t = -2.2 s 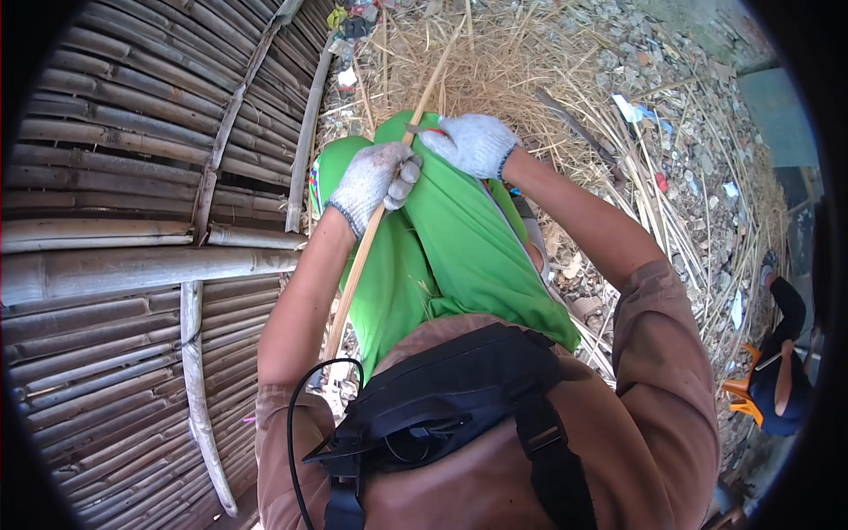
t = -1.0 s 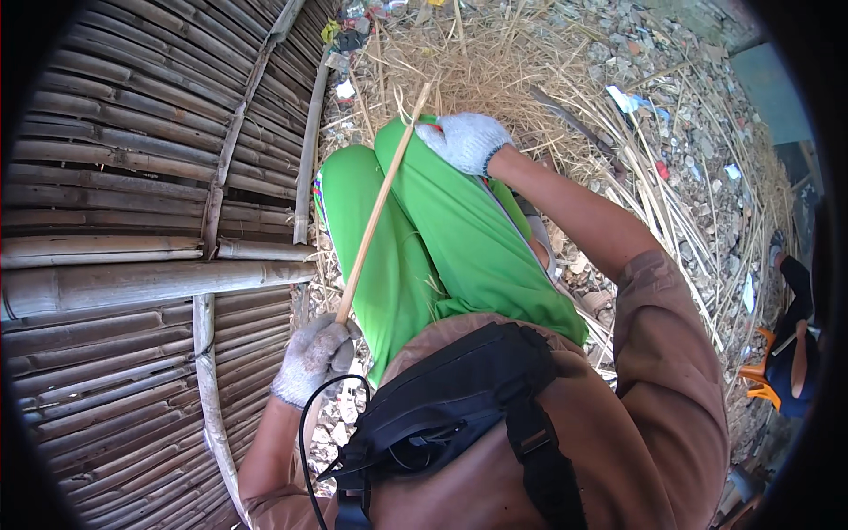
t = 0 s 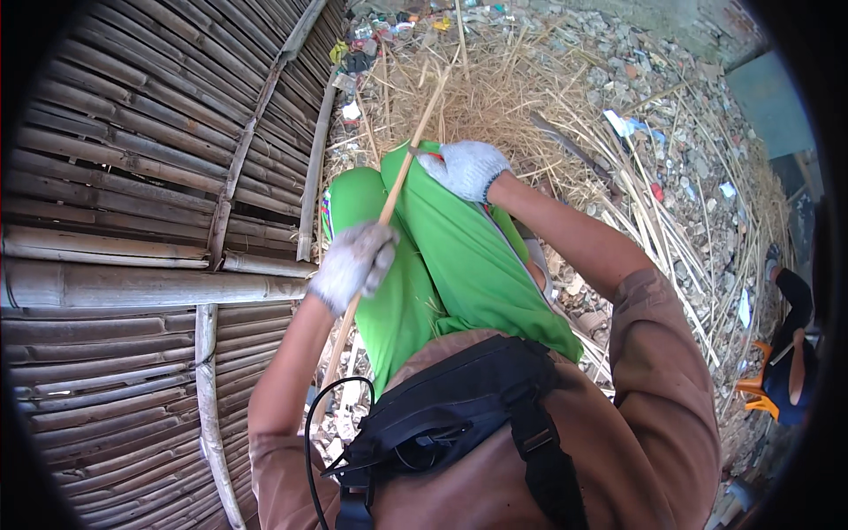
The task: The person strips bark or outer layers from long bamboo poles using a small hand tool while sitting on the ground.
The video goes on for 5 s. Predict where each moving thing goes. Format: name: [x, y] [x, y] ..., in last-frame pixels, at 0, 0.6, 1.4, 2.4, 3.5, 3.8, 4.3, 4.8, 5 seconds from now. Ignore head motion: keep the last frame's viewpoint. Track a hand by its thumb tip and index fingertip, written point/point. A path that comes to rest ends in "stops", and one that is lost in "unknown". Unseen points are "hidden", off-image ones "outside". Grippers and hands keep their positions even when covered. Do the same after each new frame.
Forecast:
long thin bamboo strip: [382, 223] [367, 241] [368, 248] [344, 298] [373, 219] [385, 193] [384, 193] [372, 225] [358, 248]
left hand: [387, 230]/[393, 246] [372, 245]/[374, 263] [375, 254]/[377, 272] [335, 333]/[339, 344] [395, 202]/[389, 222] [409, 179]/[400, 200] [409, 174]/[402, 194] [387, 214]/[381, 236] [369, 248]/[362, 270]

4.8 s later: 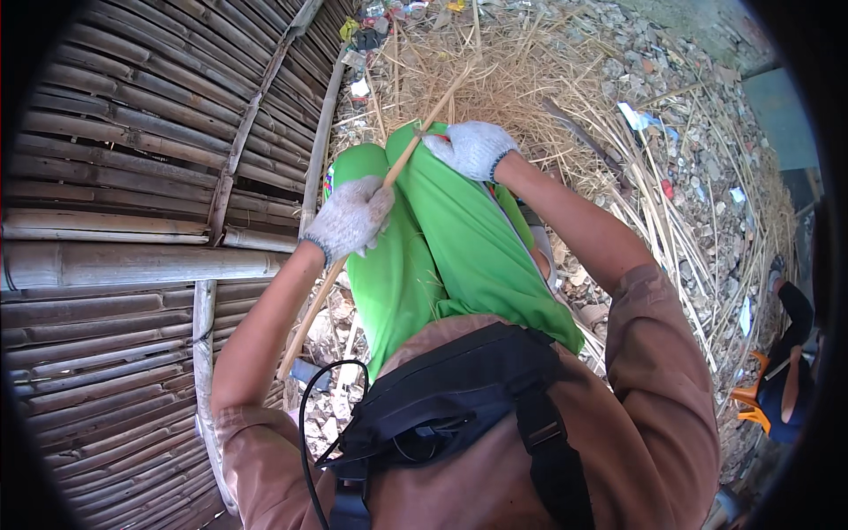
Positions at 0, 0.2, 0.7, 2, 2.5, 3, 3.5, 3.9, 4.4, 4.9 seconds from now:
long thin bamboo strip: [376, 201] [361, 224] [353, 269] [347, 267] [396, 164] [367, 203] [329, 288] [363, 238] [394, 160] [367, 202]
left hand: [393, 191]/[385, 213] [372, 225]/[364, 247] [349, 299]/[341, 314] [337, 301]/[326, 302] [417, 160]/[407, 157] [374, 217]/[361, 212] [322, 326]/[310, 320] [366, 238]/[368, 250] [411, 151]/[398, 159] [379, 206]/[366, 209]

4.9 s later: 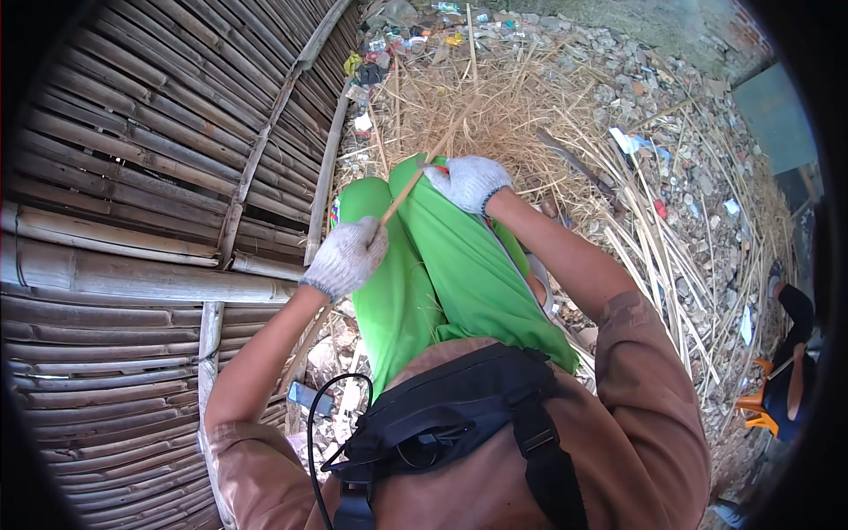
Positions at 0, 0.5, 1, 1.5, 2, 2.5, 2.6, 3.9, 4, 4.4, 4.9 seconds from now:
long thin bamboo strip: [374, 232] [335, 320] [389, 209] [373, 231] [329, 317] [384, 213] [403, 190] [364, 260] [380, 221] [391, 210] [342, 286]
left hand: [384, 236]/[372, 239] [325, 349]/[319, 351] [403, 202]/[390, 209] [383, 237]/[370, 236] [322, 342]/[316, 340] [401, 208]/[387, 214] [417, 188]/[401, 194] [371, 265]/[358, 271] [391, 222]/[377, 228] [402, 212]/[389, 213] [344, 301]/[333, 306]

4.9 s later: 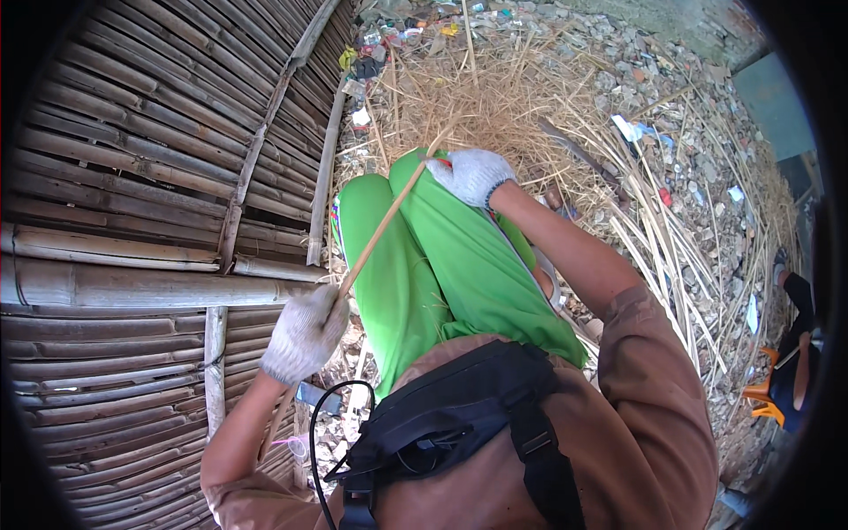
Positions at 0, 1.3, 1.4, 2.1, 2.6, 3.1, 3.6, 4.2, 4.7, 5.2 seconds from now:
long thin bamboo strip: [343, 289] [374, 225] [366, 241] [364, 265] [387, 212] [341, 302] [372, 253] [376, 230] [346, 298] [383, 215]
left hand: [346, 304]/[335, 309] [388, 225]/[375, 229] [374, 243]/[361, 250] [370, 271]/[360, 279] [398, 212]/[392, 222] [342, 320]/[339, 320] [378, 261]/[366, 266] [384, 235]/[371, 233] [347, 312]/[335, 313] [393, 218]/[380, 216]

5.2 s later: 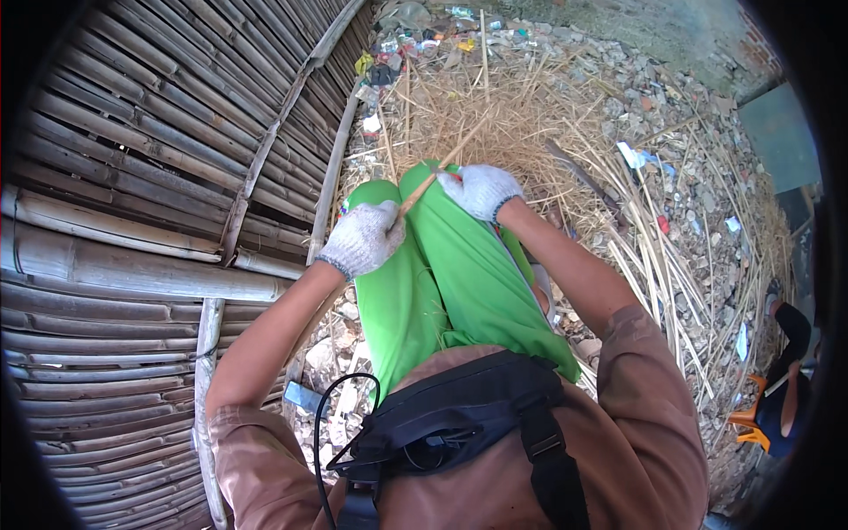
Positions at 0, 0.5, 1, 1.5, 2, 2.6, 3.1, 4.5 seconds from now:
long thin bamboo strip: [391, 221] [345, 295] [390, 216] [346, 280] [368, 250] [327, 309] [349, 264] [343, 317]
left hand: [400, 225]/[387, 222] [346, 313]/[332, 311] [399, 222]/[385, 220] [344, 294]/[334, 288] [373, 266]/[358, 260] [325, 325]/[316, 320] [352, 277]/[340, 271] [338, 344]/[330, 347]

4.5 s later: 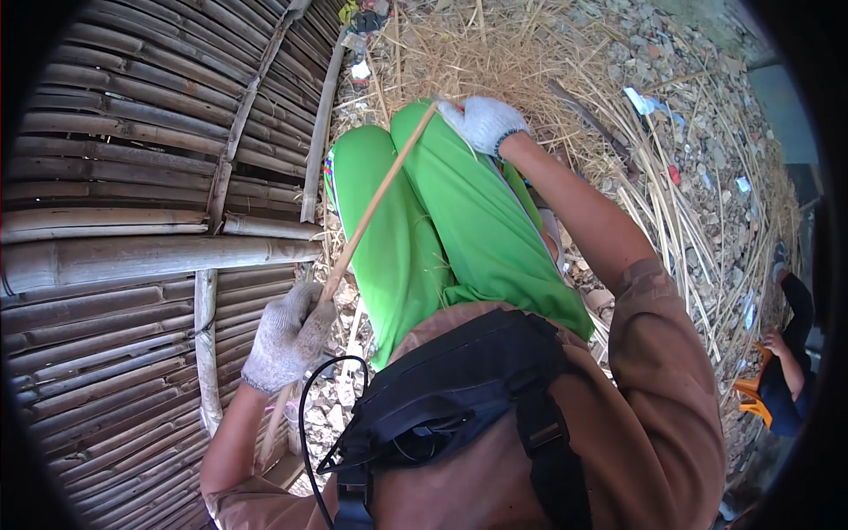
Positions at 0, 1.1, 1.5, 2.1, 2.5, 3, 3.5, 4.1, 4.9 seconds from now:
long thin bamboo strip: [335, 276] [346, 254] [339, 186] [375, 149] [405, 198] [408, 179] [420, 164] [408, 168] [373, 235]
small red-handled knife: [458, 109] [458, 103] [481, 56] [451, 91] [488, 66] [493, 93] [447, 138] [448, 133] [449, 127]
left hand: [332, 307]/[324, 310] [335, 267]/[351, 280] [341, 223]/[348, 228] [371, 178]/[379, 179] [392, 232]/[398, 233] [402, 183]/[419, 194] [421, 167]/[430, 182] [409, 177]/[413, 193] [373, 248]/[380, 262]
right hand: [435, 105]/[465, 123] [440, 103]/[467, 116] [463, 53]/[483, 75] [434, 98]/[450, 103] [471, 63]/[471, 86] [476, 96]/[491, 105] [432, 143]/[466, 156] [433, 136]/[467, 148] [432, 130]/[464, 141]

